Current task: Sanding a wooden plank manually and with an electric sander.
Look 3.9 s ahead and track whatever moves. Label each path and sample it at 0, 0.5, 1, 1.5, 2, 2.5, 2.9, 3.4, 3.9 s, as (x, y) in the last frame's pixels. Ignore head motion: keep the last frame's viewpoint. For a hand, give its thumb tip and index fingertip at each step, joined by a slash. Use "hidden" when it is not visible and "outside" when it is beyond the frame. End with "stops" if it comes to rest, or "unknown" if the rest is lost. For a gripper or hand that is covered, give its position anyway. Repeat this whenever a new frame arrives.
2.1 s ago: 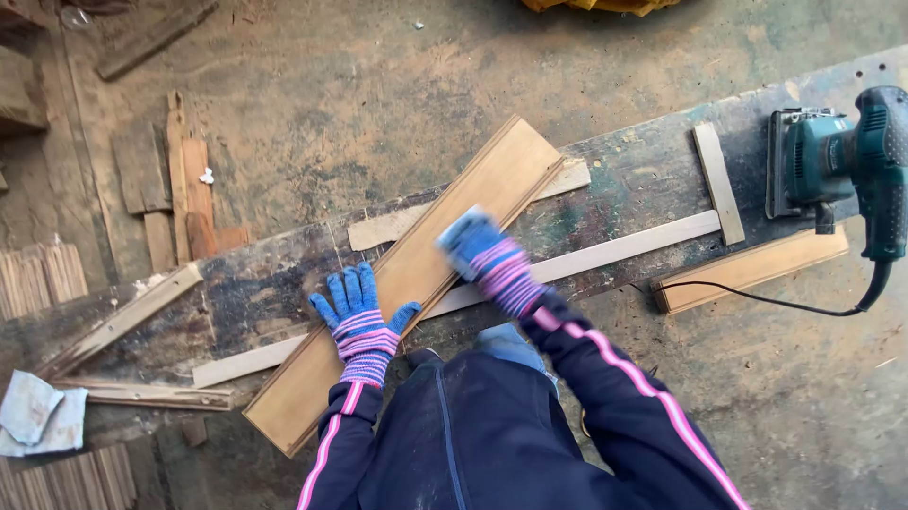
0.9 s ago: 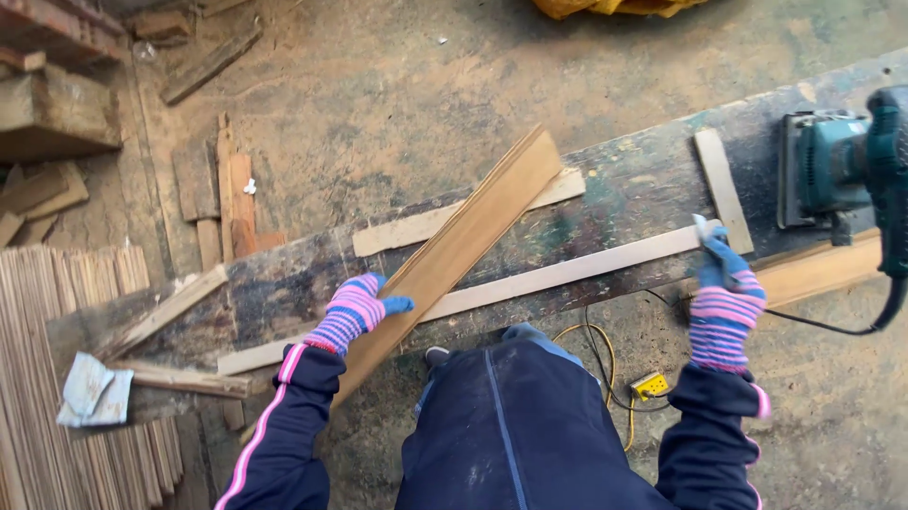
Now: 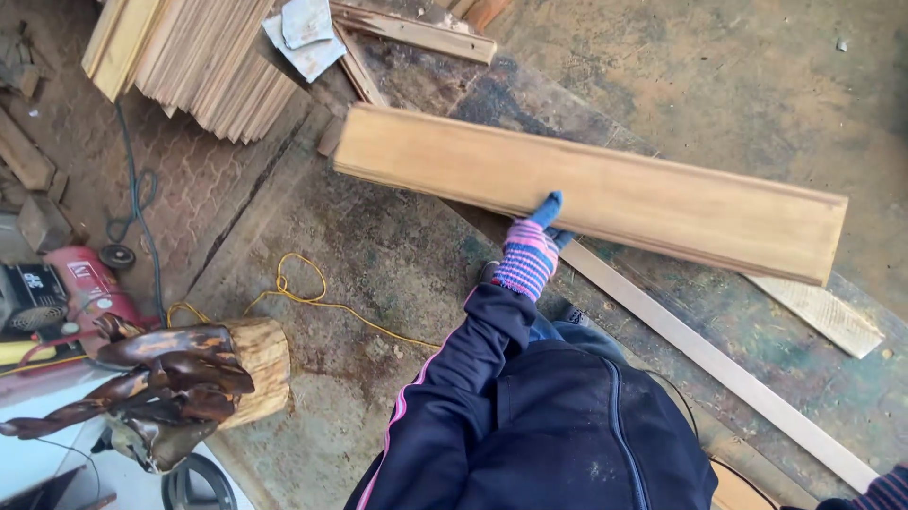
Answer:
wide wooden plank with grooved edges: (582, 191) (508, 193) (513, 181) (520, 161) (530, 157) (522, 161) (525, 163) (516, 164) (513, 165)
folded pale blue sandpaper: (866, 338) (876, 337) (697, 197) (667, 168) (657, 173) (652, 178) (561, 172) (555, 167) (553, 154)
left hand: (562, 204)/(549, 195) (484, 238)/(491, 263) (461, 179)/(457, 121) (466, 171)/(457, 114) stops

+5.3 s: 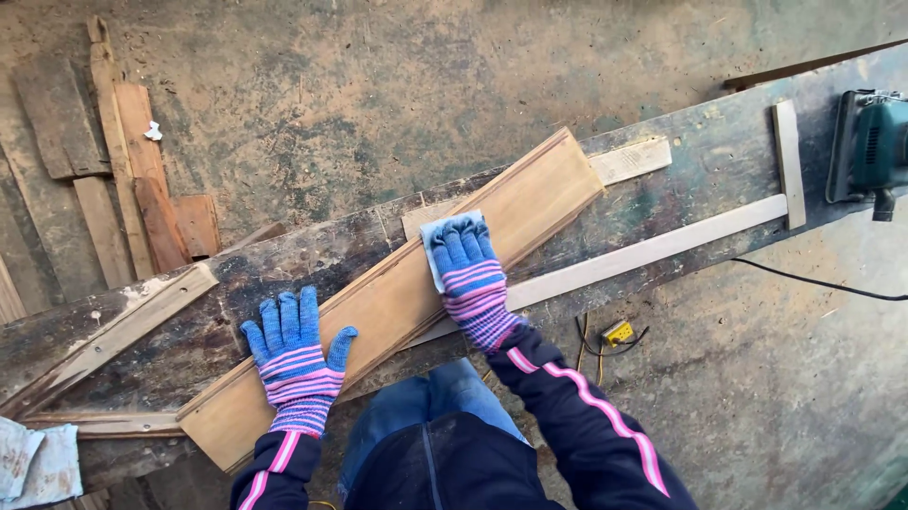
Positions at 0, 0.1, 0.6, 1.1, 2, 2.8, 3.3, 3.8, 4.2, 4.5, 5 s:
wide wooden plank with grooved edges: (396, 297) (401, 298) (400, 291) (398, 287) (403, 283) (402, 271) (402, 267) (421, 241) (437, 236) (420, 255) (352, 344)
folded pale blue sandpaper: (450, 238) (473, 218) (435, 237) (430, 241) (494, 206) (516, 212) (540, 198) (514, 202) (390, 302) (468, 264) (417, 348)
left hand: (355, 333)/(307, 290) (355, 335)/(307, 291) (357, 330)/(307, 288) (357, 326)/(307, 286) (359, 322)/(309, 281) (354, 321)/(301, 280) (352, 320)/(297, 280) (356, 300)/(301, 255) (325, 314)/(251, 274) (325, 318)/(254, 274) (239, 339)/(169, 332)
right hand: (452, 252)/(455, 233) (472, 221)/(470, 209) (438, 248)/(431, 228) (432, 246)/(434, 227) (475, 223)/(480, 209) (499, 230)/(498, 227) (526, 228)/(522, 210) (496, 229)/(492, 209) (405, 329)/(389, 299) (453, 283)/(445, 275) (420, 366)/(409, 357)

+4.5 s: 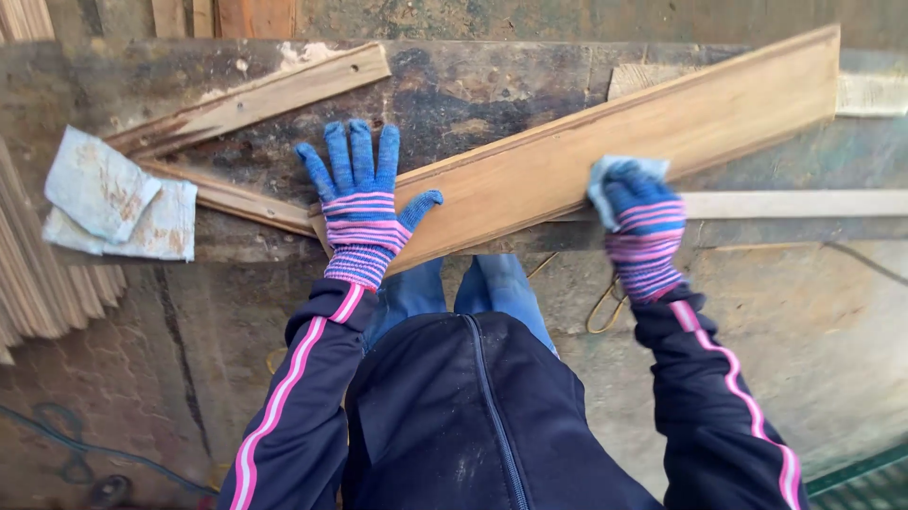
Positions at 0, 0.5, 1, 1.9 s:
wide wooden plank with grooved edges: (570, 160) (466, 231) (435, 247) (441, 240)
folded pale blue sandpaper: (621, 181) (521, 259) (449, 280) (499, 273)
left hand: (437, 200)/(386, 125) (341, 192)/(270, 158) (304, 206)/(239, 182) (312, 207)/(242, 182)
right hand: (592, 200)/(591, 187) (516, 279)/(508, 267) (453, 296)/(445, 287) (493, 289)/(487, 278)

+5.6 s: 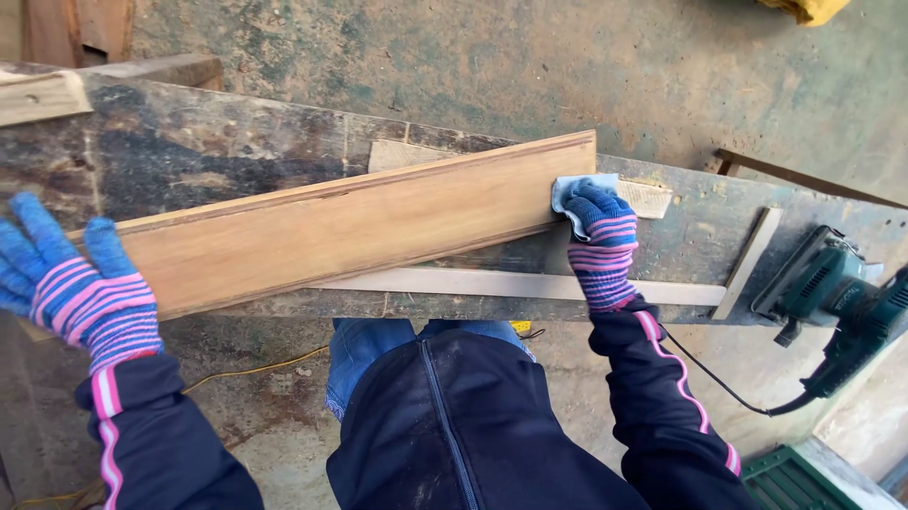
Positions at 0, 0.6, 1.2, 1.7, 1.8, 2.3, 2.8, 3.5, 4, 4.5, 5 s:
folded pale blue sandpaper: (579, 195) (581, 196) (553, 201) (564, 186) (554, 191) (564, 203) (574, 193) (518, 171) (522, 160) (213, 254) (398, 216)
right hand: (560, 216)/(552, 202) (559, 203)/(554, 192) (528, 206)/(524, 199) (533, 201)/(536, 188) (527, 205)/(535, 191) (538, 225)/(537, 206) (543, 210)/(539, 195) (495, 194)/(497, 166) (505, 187)/(499, 166) (234, 278)/(213, 253) (387, 244)/(382, 209)

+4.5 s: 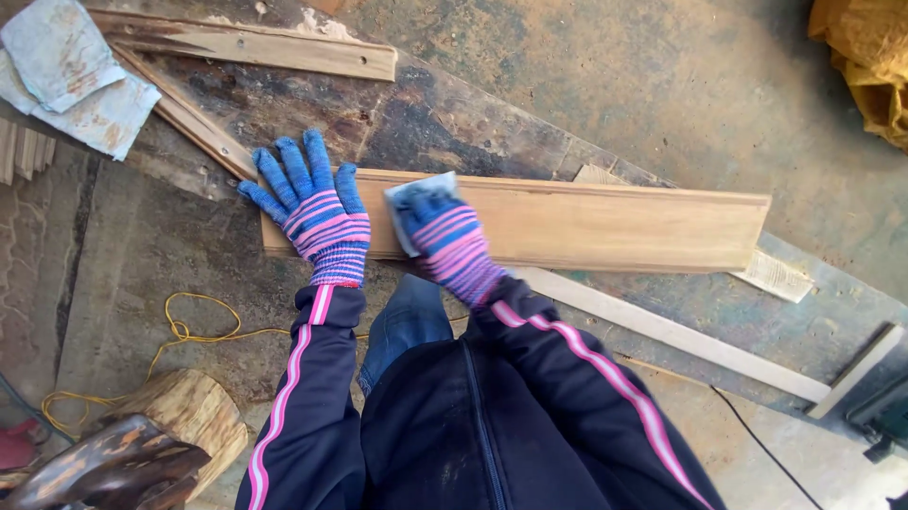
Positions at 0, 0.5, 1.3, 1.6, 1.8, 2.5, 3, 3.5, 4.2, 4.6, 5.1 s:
wide wooden plank with grooved edges: (516, 224) (501, 217) (494, 210) (495, 214) (490, 216) (489, 206) (486, 212) (488, 206) (487, 211) (489, 211) (526, 215)
folded pale blue sandpaper: (418, 203) (574, 203) (687, 226) (603, 236) (723, 229) (580, 220) (631, 222) (638, 213) (735, 196) (587, 196) (479, 196)
left hand: (351, 166)/(309, 132) (357, 169)/(310, 136) (348, 176)/(303, 147) (350, 176)/(305, 146) (345, 175)/(302, 146) (344, 170)/(304, 147) (343, 178)/(304, 156) (339, 179)/(297, 163) (338, 180)/(301, 159) (342, 177)/(303, 151) (359, 153)/(313, 115)
right hand: (428, 227)/(419, 202) (556, 225)/(562, 194) (660, 243)/(660, 227) (605, 245)/(606, 232) (697, 233)/(697, 227) (581, 229)/(586, 212) (633, 226)/(642, 214) (640, 214)/(647, 208) (694, 202)/(695, 189) (585, 222)/(583, 186) (483, 224)/(475, 193)

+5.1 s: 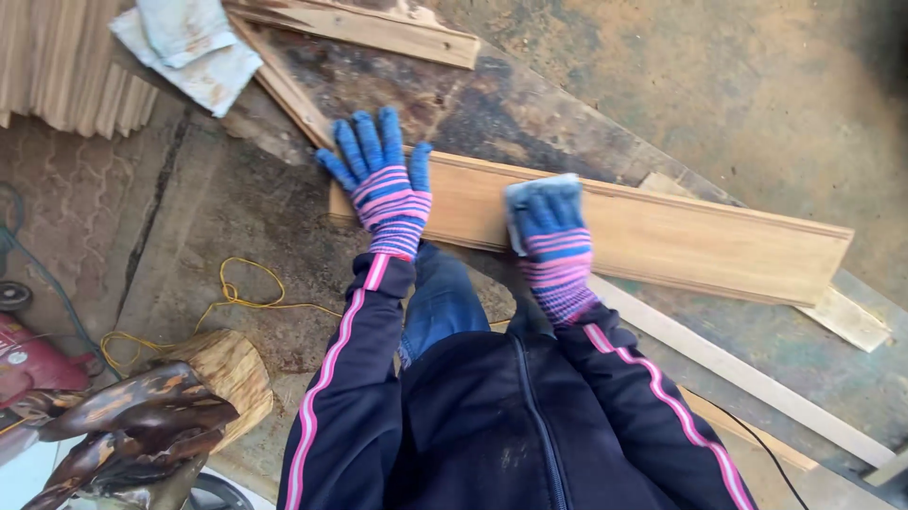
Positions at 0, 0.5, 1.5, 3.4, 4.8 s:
wide wooden plank with grooved edges: (586, 227) (615, 221) (623, 207) (303, 234) (450, 282)
folded pale blue sandpaper: (539, 204) (569, 218) (509, 223) (454, 206) (297, 281)
left hand: (423, 151)/(384, 110) (408, 212)/(387, 214) (426, 209)/(404, 216) outside/(18, 238) (162, 153)/(261, 96)
right hand: (539, 232)/(536, 200) (547, 247)/(544, 210) (489, 249)/(478, 223) (449, 237)/(441, 206) (299, 315)/(263, 287)

